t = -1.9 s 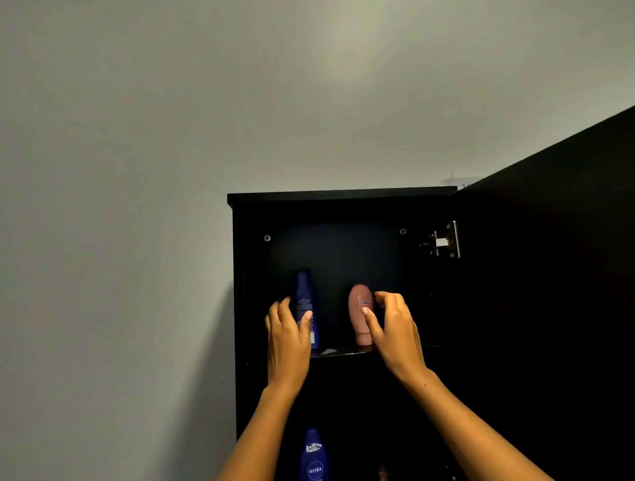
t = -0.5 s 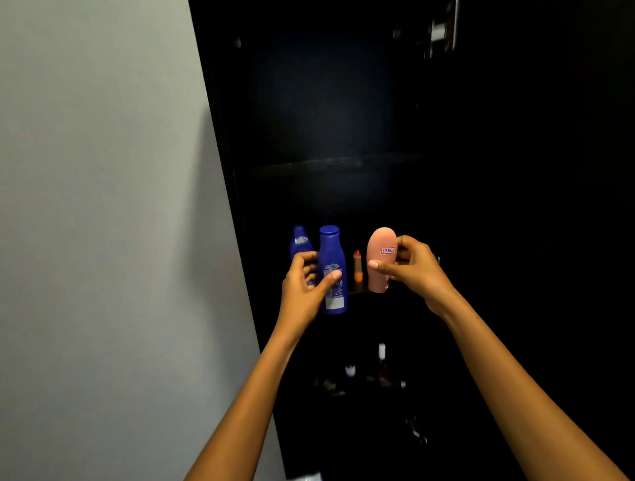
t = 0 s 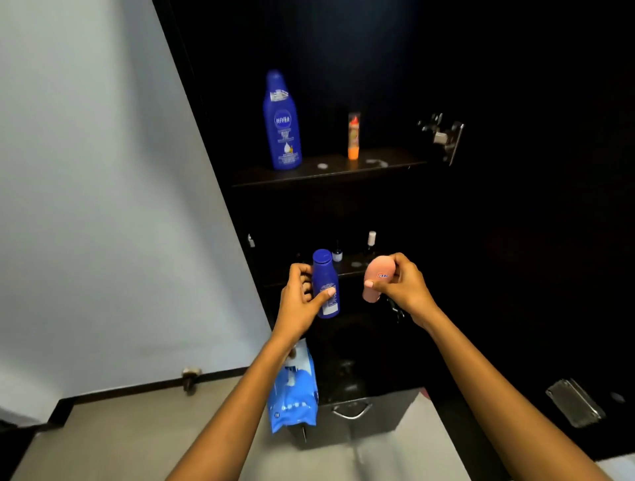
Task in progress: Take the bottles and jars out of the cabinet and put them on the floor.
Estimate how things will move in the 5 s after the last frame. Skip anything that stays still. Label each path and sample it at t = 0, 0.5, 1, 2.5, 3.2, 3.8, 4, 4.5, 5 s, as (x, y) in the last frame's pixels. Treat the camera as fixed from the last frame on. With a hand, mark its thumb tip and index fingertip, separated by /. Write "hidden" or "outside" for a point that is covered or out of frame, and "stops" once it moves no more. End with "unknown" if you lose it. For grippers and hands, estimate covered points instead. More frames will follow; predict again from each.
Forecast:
small blue lotion bottle: (325, 285) (323, 318) (323, 321) (331, 327) stops
pink cosmetic tube: (377, 277) (361, 323) (360, 330) stops
large blue Nivea lotion bottle: (282, 123) (282, 123) (282, 123) (282, 123) (282, 123) (282, 123) (282, 124) (278, 126) (305, 184)
orange lip balm tube: (353, 137) (353, 137) (353, 137) (353, 137) (353, 137) (353, 137) (353, 137) (353, 138) (369, 185)
left hand: (333, 295)/(316, 276) (328, 325)/(316, 309) (329, 327)/(322, 313) (321, 328)/(311, 310) (317, 166)/(304, 149) (287, 130)/(255, 106) (289, 131)/(266, 113) (285, 138)/(264, 117) (313, 205)/(302, 181)
right hand: (364, 288)/(380, 269) (358, 333)/(363, 318) (357, 340)/(361, 326) (371, 313)/(365, 301) (367, 138)/(368, 125) (346, 127)/(353, 113) (350, 127)/(366, 108) (343, 137)/(354, 114) (358, 192)/(363, 172)

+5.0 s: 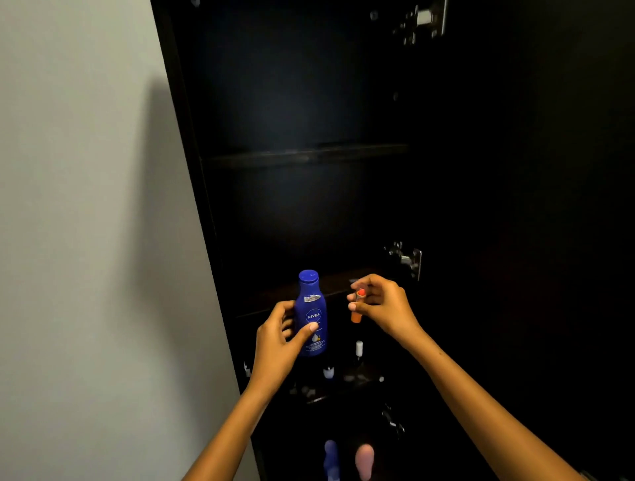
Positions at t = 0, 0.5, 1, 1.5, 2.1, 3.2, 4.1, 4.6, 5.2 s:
large blue Nivea lotion bottle: (311, 312) (340, 441) (344, 465) (355, 473) outside stops
orange lip balm tube: (358, 303) (392, 454) (389, 474) (387, 480) stops
dark red nail polish bottle: (291, 383) (291, 383) (291, 383) (291, 383) (291, 383) (291, 383) (284, 381) (280, 381) (299, 416)
pale blue nail polish bottle with black cap: (328, 370) (328, 370) (328, 370) (328, 370) (328, 370) (328, 370) (328, 370) (331, 369) (334, 417)
left hand: (319, 330)/(306, 309) (345, 460)/(333, 432) outside/(336, 458) (364, 480)/(351, 463) outside (311, 423)/(306, 406) (293, 378)/(279, 366) (293, 374)/(285, 365) (305, 420)/(301, 410)
right hand: (352, 312)/(354, 294) (391, 456)/(388, 446) outside/(386, 469) outside/(384, 458) (391, 469)/(386, 450) (352, 400)/(344, 392) (334, 369)/(335, 360) (324, 367)/(329, 354) (330, 417)/(338, 407)

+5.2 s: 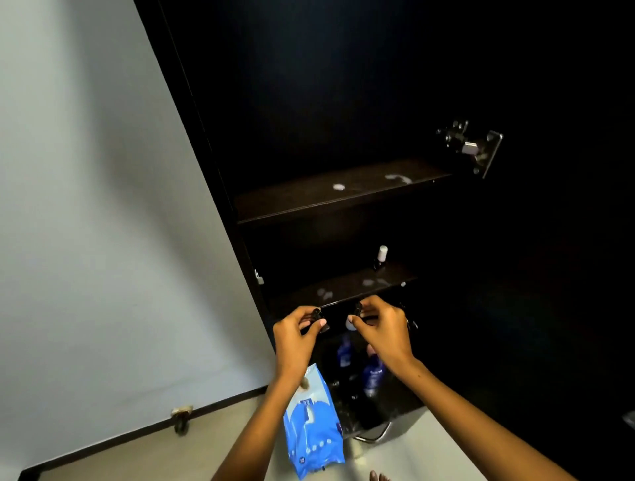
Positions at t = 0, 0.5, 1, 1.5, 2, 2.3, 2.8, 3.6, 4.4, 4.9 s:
dark red nail polish bottle: (316, 317) (330, 377) (324, 385) (347, 396) (365, 407) (362, 405) hidden hidden hidden hidden
pale blue nail polish bottle with black cap: (353, 319) (353, 384) (343, 383) (344, 386) stops
dark nail polish bottle with white cap: (381, 258) (381, 258) (381, 258) (381, 258) (381, 258) (381, 258) (381, 258) (382, 259) (399, 314) (397, 390)
left hand: (324, 324)/(320, 314) (333, 380)/(330, 373) (327, 387)/(327, 383) (352, 398)/(349, 391) (345, 400)/(348, 395) (346, 395)/(349, 393) (361, 388)/(366, 376) (372, 316)/(372, 310) (381, 339)/(385, 333) (371, 355)/(378, 352)
right hand: (350, 321)/(359, 312) (355, 386)/(354, 382) (343, 384)/(346, 384) (349, 413)/(348, 391) (369, 409)/(366, 399) (358, 405)/(357, 402) (389, 391)/(390, 383) (378, 267)/(391, 247) (401, 322)/(399, 312) (402, 393)/(395, 388)

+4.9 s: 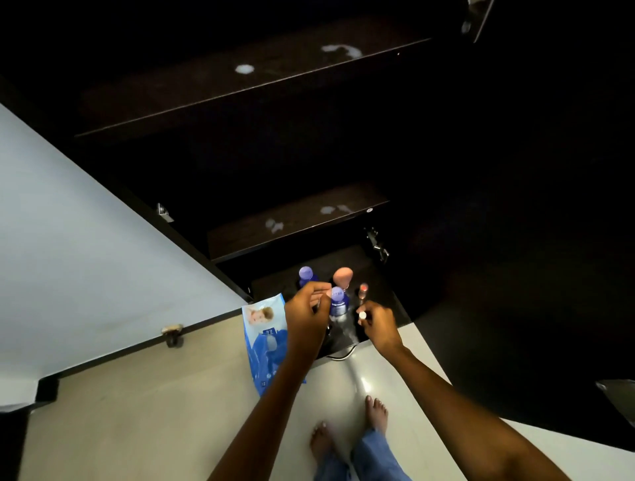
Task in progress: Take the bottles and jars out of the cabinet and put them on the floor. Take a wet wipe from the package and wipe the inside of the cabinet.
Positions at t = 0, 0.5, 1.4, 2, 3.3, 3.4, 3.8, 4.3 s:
left hand: (324, 293)/(331, 290) (320, 299)/(328, 296) (234, 351)/(239, 343) (256, 341)/(246, 338) (249, 342)/(245, 345) stops
right hand: (365, 321)/(359, 316) (362, 322)/(356, 299) (274, 340)/(269, 342) (274, 343)/(267, 337) (267, 335)/(270, 329) (267, 332)/(269, 326) (267, 334)/(266, 328) (269, 334)/(267, 324)

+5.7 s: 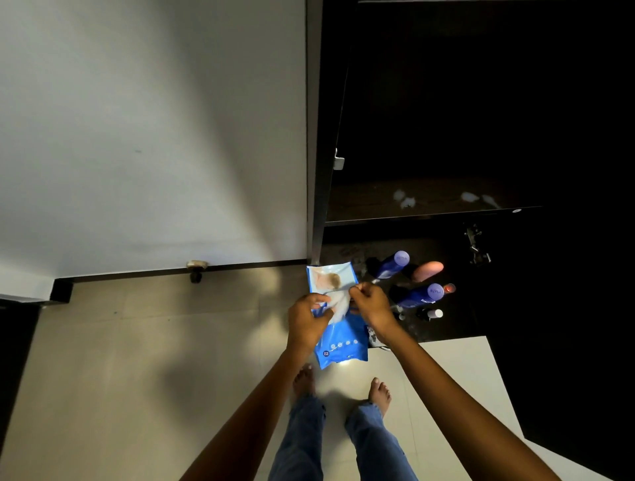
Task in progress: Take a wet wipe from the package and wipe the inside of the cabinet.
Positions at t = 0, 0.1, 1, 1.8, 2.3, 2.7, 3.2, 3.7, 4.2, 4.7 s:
blue wet wipes package: (337, 317) (337, 318) (348, 347) (348, 347) hidden hidden hidden hidden hidden hidden
white wet wipe: (339, 301) (339, 297) (394, 291) outside hidden hidden hidden hidden hidden hidden
left hand: (336, 312)/(329, 303) (347, 309)/(335, 295) (372, 275)/(375, 275) outside unknown
right hand: (349, 291)/(347, 298) (354, 287)/(350, 291) (417, 279)/(417, 268) outside unknown

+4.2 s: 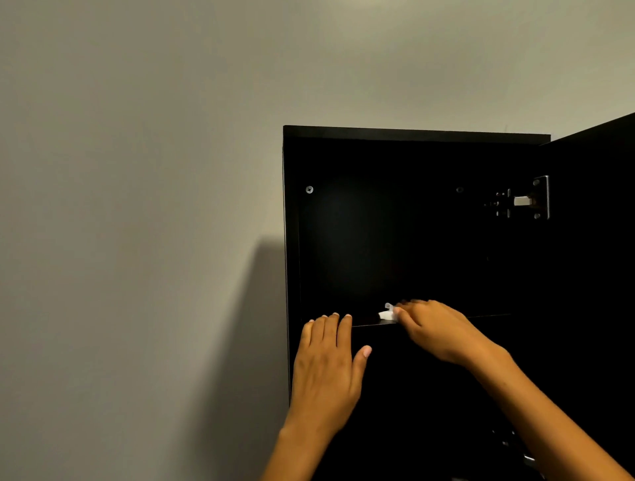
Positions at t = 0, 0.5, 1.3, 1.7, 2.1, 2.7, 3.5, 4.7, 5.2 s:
white wet wipe: (390, 313) (407, 311) (403, 312) (423, 310) (374, 315) (425, 312) (445, 308) (374, 321) (415, 324)
left hand: (364, 346)/(348, 321) (355, 351)/(348, 325) (353, 351)/(346, 322) (351, 350)/(344, 322) (350, 350)/(343, 324) (349, 356)/(339, 324) (344, 354)/(335, 325) (346, 352)/(340, 324) (344, 354)/(340, 322)
right hand: (390, 309)/(383, 308) (411, 305)/(405, 303) (404, 308)/(398, 299) (425, 301)/(425, 304) (372, 306)/(371, 307) (431, 302)/(434, 310) (437, 290)/(463, 309) (382, 315)/(374, 305) (414, 334)/(401, 310)

